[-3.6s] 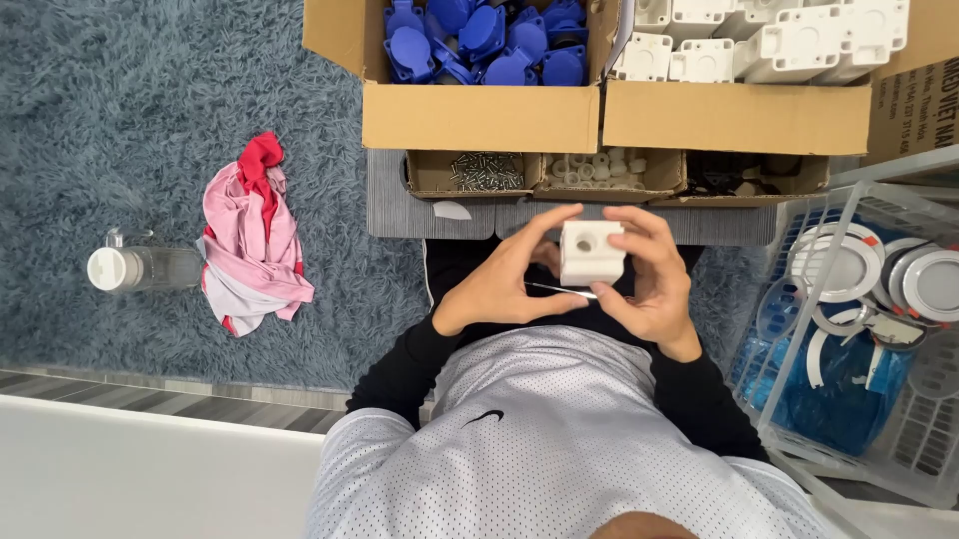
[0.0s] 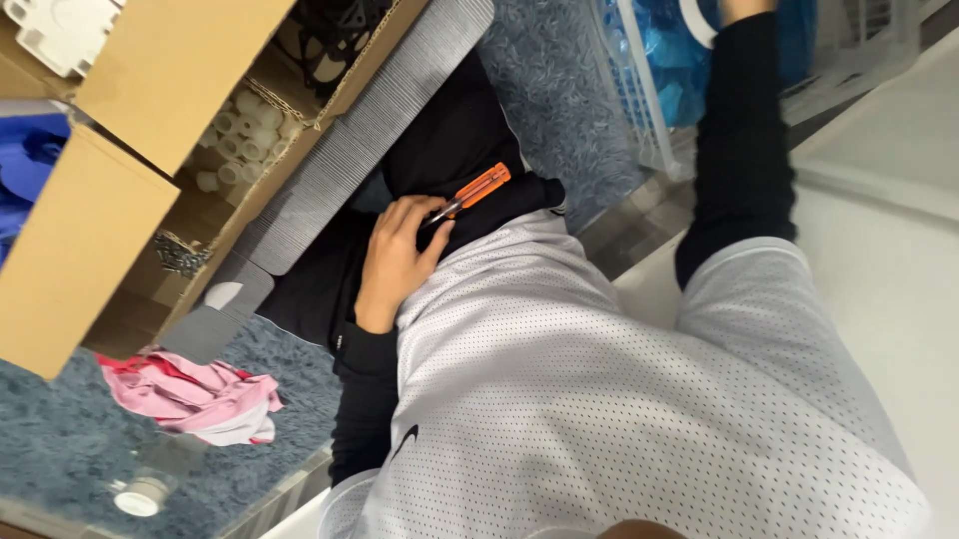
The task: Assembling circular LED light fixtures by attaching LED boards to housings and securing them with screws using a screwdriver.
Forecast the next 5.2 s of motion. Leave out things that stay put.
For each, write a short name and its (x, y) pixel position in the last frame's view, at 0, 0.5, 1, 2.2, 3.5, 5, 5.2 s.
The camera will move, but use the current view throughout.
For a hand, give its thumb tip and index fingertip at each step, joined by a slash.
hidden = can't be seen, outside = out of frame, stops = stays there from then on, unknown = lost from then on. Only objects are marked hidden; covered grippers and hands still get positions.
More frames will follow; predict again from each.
orange-handled screwdriver: (462, 199) (427, 216) (415, 232) (388, 271) stops
grey LED housing with orange clips: hidden hidden (607, 15) (324, 267) (303, 228) (231, 297) (231, 297)
white trim ring: hidden outside (601, 5) (290, 315) (250, 314) (188, 337) (184, 344)
frosted diffuser disc: hidden outside (593, 12) (290, 316) (260, 303) (191, 180) (164, 218)
left hand: (454, 224)/(447, 204) (426, 227)/(419, 215) (407, 246)/(392, 220) (348, 332)/(251, 255) (243, 317)/(233, 279) (216, 345)/(177, 305) (213, 344)/(163, 308)

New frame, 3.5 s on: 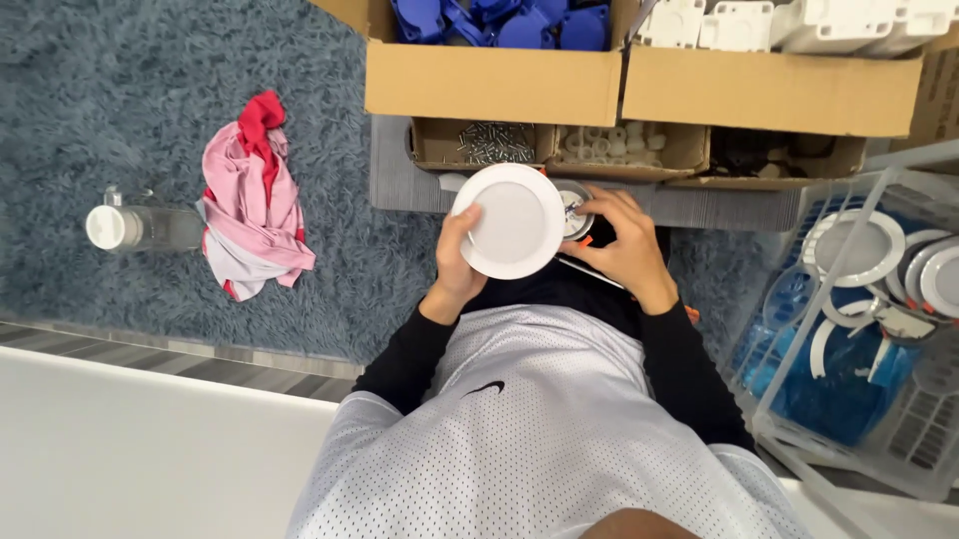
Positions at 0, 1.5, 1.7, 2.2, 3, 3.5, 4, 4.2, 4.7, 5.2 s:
orange-handled screwdriver: (617, 284) (617, 284) (617, 284) (617, 284) (617, 284) (617, 284) (617, 284) (617, 284) (613, 281) (633, 298)
white trim ring: (508, 220) (526, 198) (539, 200) (579, 221) (581, 232) (584, 216) (587, 202) (568, 195) hidden hidden
frosted diffuser disc: (506, 220) (646, 138) (610, 147) stops
left hand: (472, 214)/(493, 191) (497, 213)/(504, 172) (508, 212)/(514, 167) (547, 223)/(540, 170) (547, 226)/(550, 215) (544, 227)/(544, 208) (547, 229)/(542, 203) (535, 198)/(529, 171) unknown
right hand: (558, 242)/(581, 210) (650, 195)/(668, 173) (610, 227)/(619, 182) (627, 227)/(635, 222) (617, 221)/(631, 220) (618, 231)/(634, 218) (620, 235)/(633, 222) (618, 242)/(617, 230) (595, 285)/(595, 260) (576, 286)/(577, 264)

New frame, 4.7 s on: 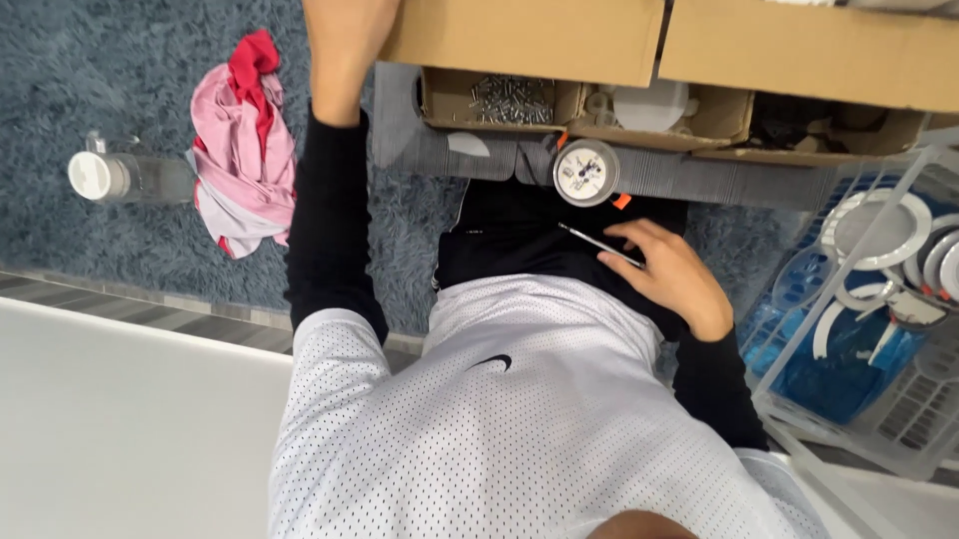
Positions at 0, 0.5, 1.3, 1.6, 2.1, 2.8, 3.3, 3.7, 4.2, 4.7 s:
orange-handled screwdriver: (626, 258) (644, 277) (675, 262) (760, 270) (723, 216) (669, 213) (666, 191) (685, 199) (669, 193) (641, 213)
right hand: (607, 261)/(609, 234) (586, 260)/(588, 237) (708, 292)/(713, 264) (829, 294)/(836, 265) (792, 243)/(887, 223) (691, 241)/(721, 248) (661, 205)/(742, 167) (712, 219)/(817, 202) (689, 210)/(776, 181) (649, 233)/(693, 233)

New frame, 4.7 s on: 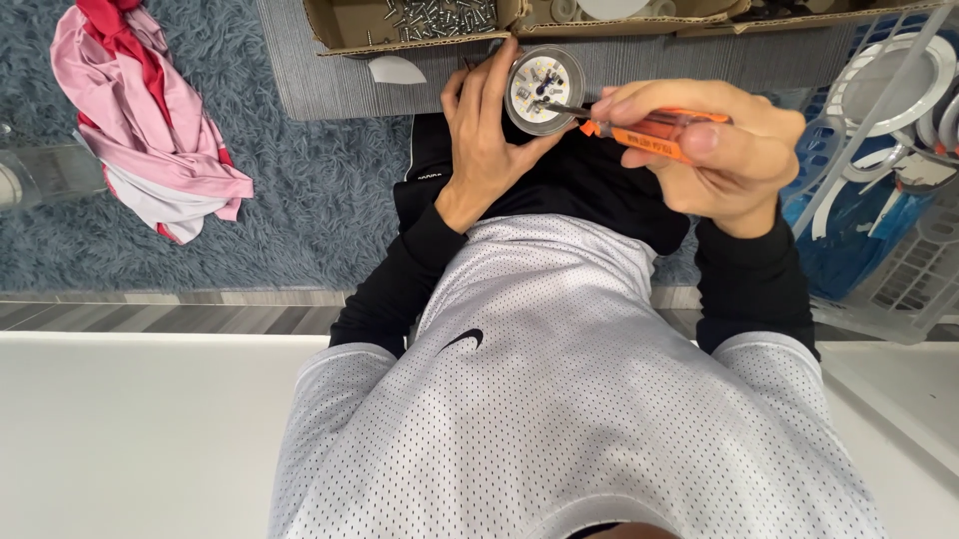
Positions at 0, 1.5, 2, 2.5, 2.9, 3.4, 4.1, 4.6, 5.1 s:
orange-handled screwdriver: (611, 124) (626, 92) (627, 96) (909, 124) outside (888, 107) (840, 172) (790, 196) (806, 207)
grey LED housing with orange clips: (544, 90) (544, 89) (547, 99) (542, 160) (504, 130) (497, 85) (490, 75) (487, 65) (509, 88)
left hand: (573, 119)/(511, 51) (575, 116)/(509, 47) (579, 129)/(527, 44) (565, 193)/(570, 125) (447, 83)/(554, 113) (429, 58)/outside (466, 72)/outside (476, 75)/outside (500, 71)/outside
right hand: (624, 147)/(678, 148) (654, 108)/(727, 91) (622, 106)/(700, 48) (870, 116)/outside outside outside outside (832, 272)/(939, 275) (851, 274)/(942, 221)

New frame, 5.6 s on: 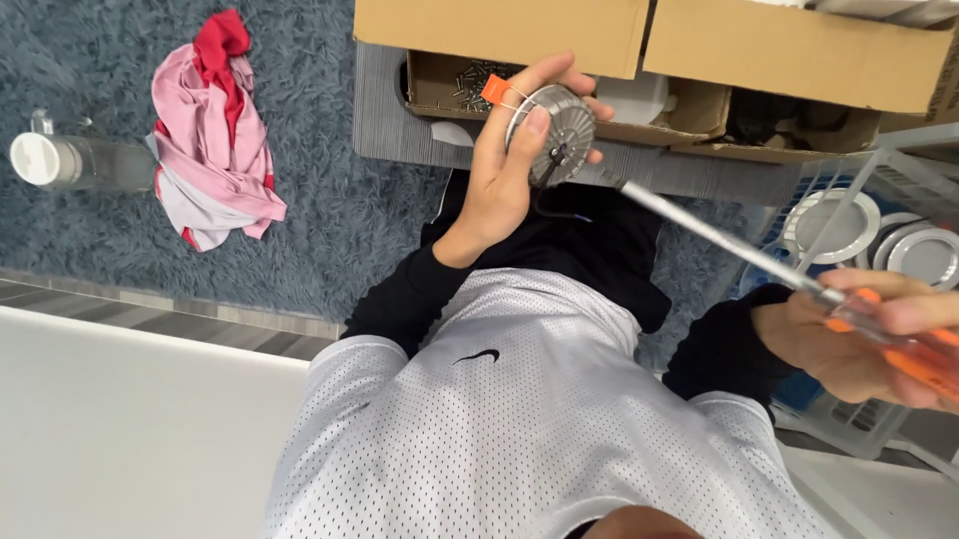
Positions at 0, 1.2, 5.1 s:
orange-handled screwdriver: (832, 302) (787, 245) (613, 274)
grey LED housing with orange clips: (550, 135) (560, 132) outside
white trim ring: (922, 258) (922, 258) (870, 218)
frosted diffuser disc: (922, 258) (922, 258) (869, 218)
left hand: (547, 118)/(568, 61) (574, 136)/(593, 89) (646, 273)/(663, 253)
right hand: (922, 390)/(958, 354) (849, 302)/outside (938, 242)/(921, 203)

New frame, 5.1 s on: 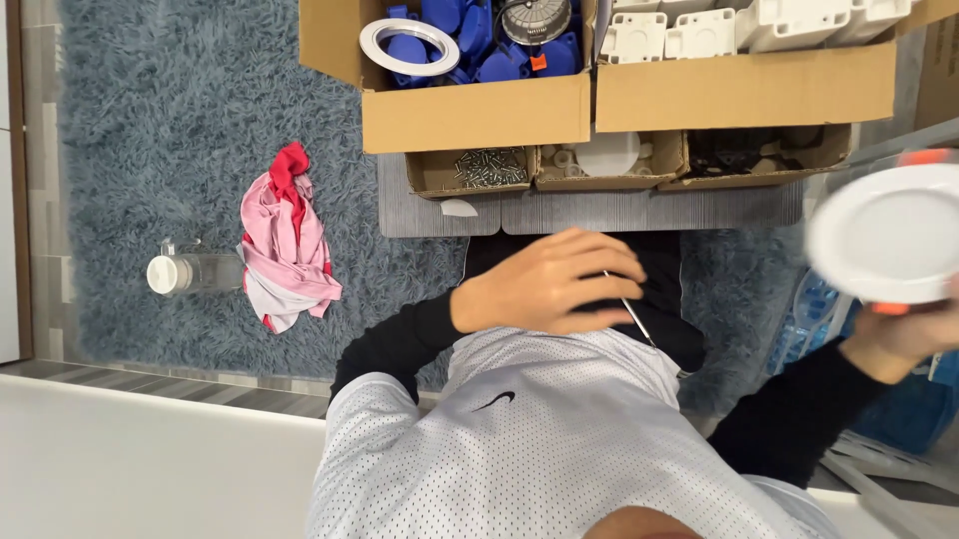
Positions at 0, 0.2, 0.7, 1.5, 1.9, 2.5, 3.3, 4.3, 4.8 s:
grey LED housing with orange clips: (899, 240) (691, 261) (624, 265) (577, 237) (569, 233) (535, 216) (542, 206) stops
white trim ring: (896, 234) (693, 255) (620, 261) (584, 239) (499, 230) (473, 219) (518, 199) (498, 186) (558, 239)
frosted diffuser disc: (896, 234) (693, 255) (615, 260) (580, 239) (503, 234) (470, 220) (518, 203) (579, 141) (579, 141)
left hand: (630, 315)/(641, 295) (624, 337)/(679, 284) (618, 310)/(658, 243) (582, 289)/(597, 179) (461, 258)/(482, 178) (429, 230)/(452, 197) (482, 220)/(501, 196) (484, 225)/(485, 181) (529, 235)/(526, 205)
right hand: outside/(939, 212) (740, 263)/(744, 257) (683, 252)/(675, 217) (643, 251)/(615, 207) (635, 286)/(605, 205) (547, 257)/(576, 233) (575, 256)/(601, 216) (610, 216)/(618, 191) (610, 230)/(615, 229)

